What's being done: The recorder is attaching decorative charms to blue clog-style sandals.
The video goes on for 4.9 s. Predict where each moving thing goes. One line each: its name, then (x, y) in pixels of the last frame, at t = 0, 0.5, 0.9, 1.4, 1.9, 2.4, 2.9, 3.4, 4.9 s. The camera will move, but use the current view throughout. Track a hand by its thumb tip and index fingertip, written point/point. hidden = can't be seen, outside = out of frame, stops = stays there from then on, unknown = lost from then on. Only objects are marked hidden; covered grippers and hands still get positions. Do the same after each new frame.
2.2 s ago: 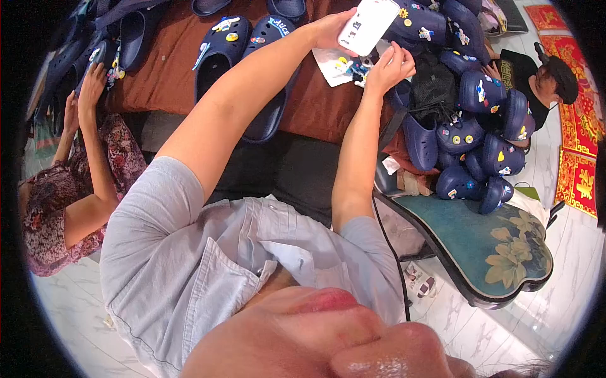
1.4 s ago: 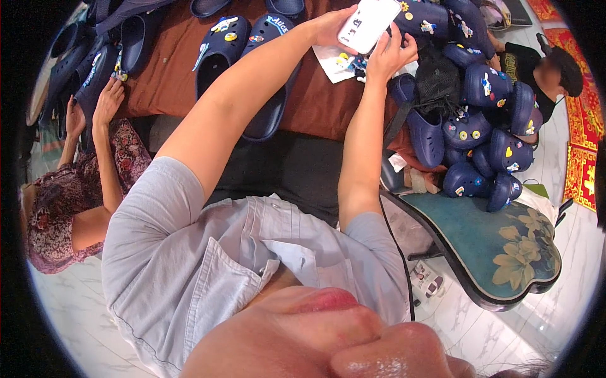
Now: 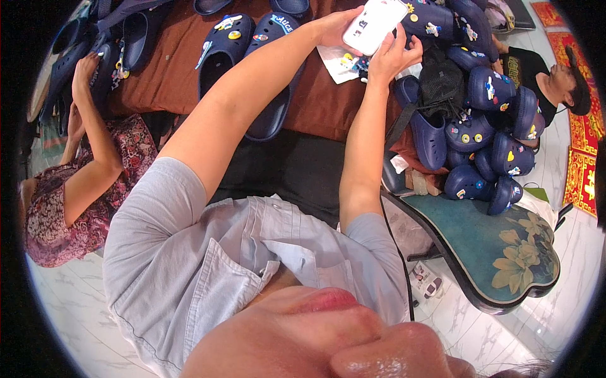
white smartphone: (375, 26) (375, 26) (375, 26) (376, 28) (377, 29) (375, 28) (380, 29) (385, 14) (422, 38)
left hand: (369, 36)/(374, 20) (363, 57)/(375, 20) (367, 30)/(373, 27) (360, 58)/(373, 21) (361, 56)/(374, 22) (367, 42)/(372, 27) (374, 15)/(383, 28) (360, 3)/(383, 25) (132, 171)/(192, 243)
right hand: (388, 36)/(399, 27) (391, 38)/(400, 29) (391, 35)/(403, 25) (390, 32)/(404, 22) (400, 40)/(406, 29) (391, 34)/(404, 24) (397, 37)/(410, 27) (355, 27)/(401, 14) (350, 37)/(375, 24)

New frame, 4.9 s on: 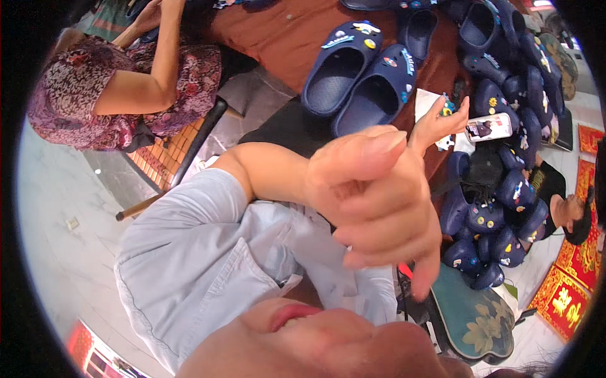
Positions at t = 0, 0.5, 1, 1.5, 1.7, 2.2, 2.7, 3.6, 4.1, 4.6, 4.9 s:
pair of navy clogs with cartoon charms: (360, 80) (360, 80) (360, 80) (360, 80) (360, 80) (360, 79) (361, 76) (383, 23) hidden hidden hidden
left hand: (406, 131)/(348, 218) (345, 85)/(338, 212) (343, 82)/(337, 210) (358, 89)/(347, 99) (354, 92)/(353, 86) (363, 92)/(369, 80) (358, 92)/(365, 80) (347, 18)/(353, 13) unknown
right hand: (444, 98)/(468, 99) (427, 117)/(437, 113) (422, 119)/(430, 113) (446, 93)/(451, 89) (442, 92)/(444, 88) (441, 84)/(443, 81) (418, 77)/(420, 73) (409, 76)/(413, 70) (403, 71)/(407, 66) (398, 80)/(403, 70) (398, 80)/(405, 69)

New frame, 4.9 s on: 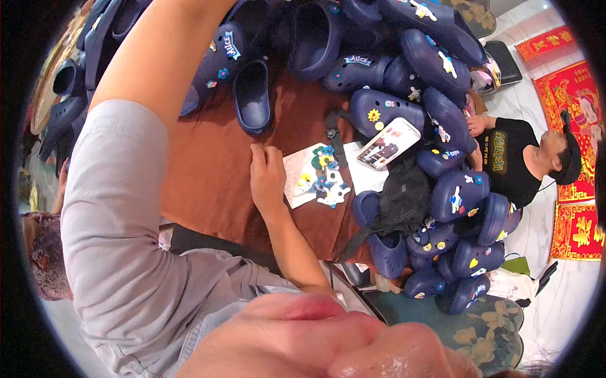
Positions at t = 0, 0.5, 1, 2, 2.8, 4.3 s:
navy clog with flower charms: hidden hidden hidden hidden (199, 170) (153, 222)
small blue flower charm: hidden hidden hidden hidden (214, 145) (160, 193)
small pink and white charm: hidden hidden hidden hidden (219, 158) (162, 203)
small pale pink charm: hidden hidden hidden hidden (205, 129) (151, 181)
left hand: outside outside outside outside (172, 209)/(162, 187) (140, 143)/(129, 112)
right hand: (257, 161)/(257, 146) (254, 152)/(254, 142) (264, 147)/(268, 146) (273, 144)/(275, 140) (284, 136)/(278, 128) (274, 220)/(270, 205)

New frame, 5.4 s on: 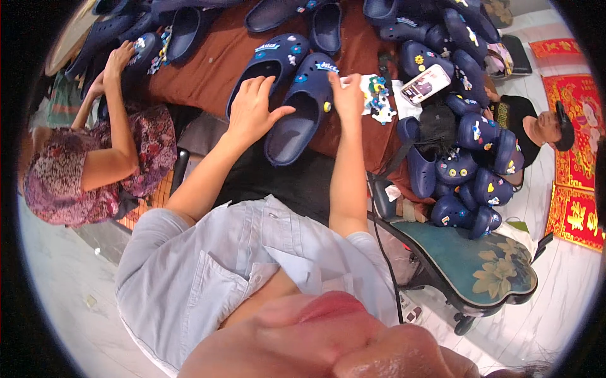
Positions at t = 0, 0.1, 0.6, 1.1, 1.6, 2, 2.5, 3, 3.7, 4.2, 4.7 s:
navy clog with flower charms: (268, 71) (263, 71) (264, 72) (258, 79) (261, 79) (263, 84) (265, 83) (260, 76) stops
Alice name charm: (327, 67) (322, 68) (323, 65) (318, 66) (323, 68) (320, 70) (322, 73) (377, 92) hidden hidden hidden
round yellow charm: (327, 107) (323, 107) (316, 104) (315, 105) (321, 108) (322, 111) (322, 110) (319, 106) (317, 109) stops
blue flower charm: (301, 78) (296, 80) (295, 73) (288, 77) (296, 79) (299, 82) (299, 82) (293, 76) stops
small blue flower charm: (295, 49) (291, 50) (291, 51) (284, 56) (289, 53) (291, 59) (292, 59) (288, 53) stops
small pink and white charm: (292, 60) (287, 61) (287, 62) (281, 66) (287, 67) (289, 71) (291, 70) (286, 65) stops
small pale pink charm: (291, 38) (285, 39) (286, 39) (278, 44) (283, 42) (285, 48) (287, 45) (282, 41) hidden hidden hidden
left hand: (288, 108)/(274, 79) (293, 106)/(276, 72) (284, 90)/(275, 81) (277, 95)/(270, 87) (284, 98)/(278, 82) (287, 101)/(282, 87) (286, 101)/(282, 89) (281, 94)/(276, 85) stops
right hand: (328, 76)/(345, 84) (321, 74)/(340, 81) (331, 79)/(338, 82) (382, 92)/(378, 91) (388, 91)/(388, 92) (332, 76)/(333, 64) (322, 75)/(327, 72) (370, 92)/(377, 92) (322, 103)/(324, 104) (316, 99)/(320, 106) (322, 103)/(324, 110)

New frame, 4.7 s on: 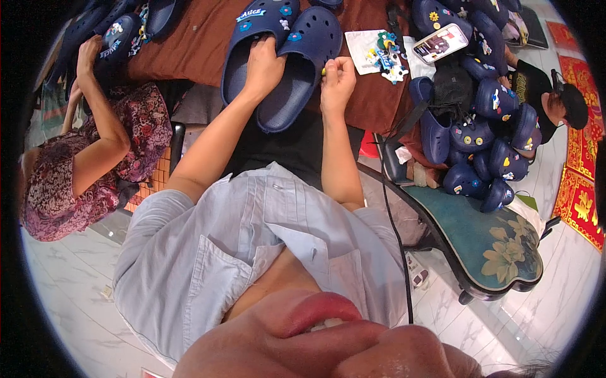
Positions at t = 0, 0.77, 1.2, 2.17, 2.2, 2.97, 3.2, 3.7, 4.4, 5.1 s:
navy clog: (299, 68) (301, 68) (300, 80) (303, 70) (303, 69) (300, 79) (306, 71) (302, 80) (297, 80) (297, 76)
round yellow charm: (324, 71) (388, 49) hidden hidden hidden hidden hidden hidden hidden hidden
blue flower charm: (295, 37) (295, 36) (296, 36) (386, 49) (387, 49) hidden hidden hidden hidden hidden
small blue flower charm: (285, 10) (288, 11) (292, 11) (290, 12) (290, 11) (297, 11) hidden hidden hidden hidden
small pink and white charm: (284, 24) (286, 25) (293, 24) (290, 25) (291, 25) (294, 26) (298, 25) (296, 25) (298, 23) (299, 20)
left hand: (282, 56)/(275, 41) (284, 55)/(276, 43) (291, 55)/(282, 43) (289, 55)/(280, 41) (290, 55)/(280, 40) (293, 57)/(285, 41) (293, 57)/(285, 40) (293, 58)/(290, 49) (295, 55)/(287, 47) (294, 54)/(289, 44)
right hand: (328, 62)/(330, 69) (378, 54)/(386, 50) (304, 38)/(307, 28) (377, 47)/(383, 45) (376, 45)/(382, 43) (302, 19)/(300, 9) (329, 16)/(335, 10) (307, 24)/(313, 21) (290, 26)/(293, 19) (299, 21)/(299, 19)

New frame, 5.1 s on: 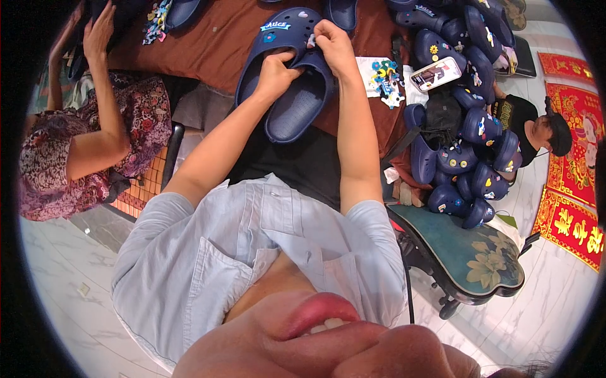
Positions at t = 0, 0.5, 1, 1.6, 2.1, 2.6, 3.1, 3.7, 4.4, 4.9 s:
navy clog with flower charms: (276, 52) (275, 53) (273, 54) (271, 57) (273, 57) (277, 54) (267, 63) (271, 60) (273, 64) (271, 59)
small pink and white charm: (312, 40) (336, 43) hidden hidden hidden hidden hidden hidden hidden hidden
small pale pink charm: (303, 14) (300, 15) (299, 15) (301, 13) (329, 20) hidden hidden hidden hidden hidden
right hand: (312, 41)/(311, 38) (340, 44)/(340, 38) (361, 40)/(360, 32) (299, 18)/(308, 10) (337, 15)/(335, 17) (365, 42)/(369, 42) (280, 32)/(281, 27) (274, 35)/(276, 28) (267, 48)/(273, 34) (279, 36)/(287, 24)

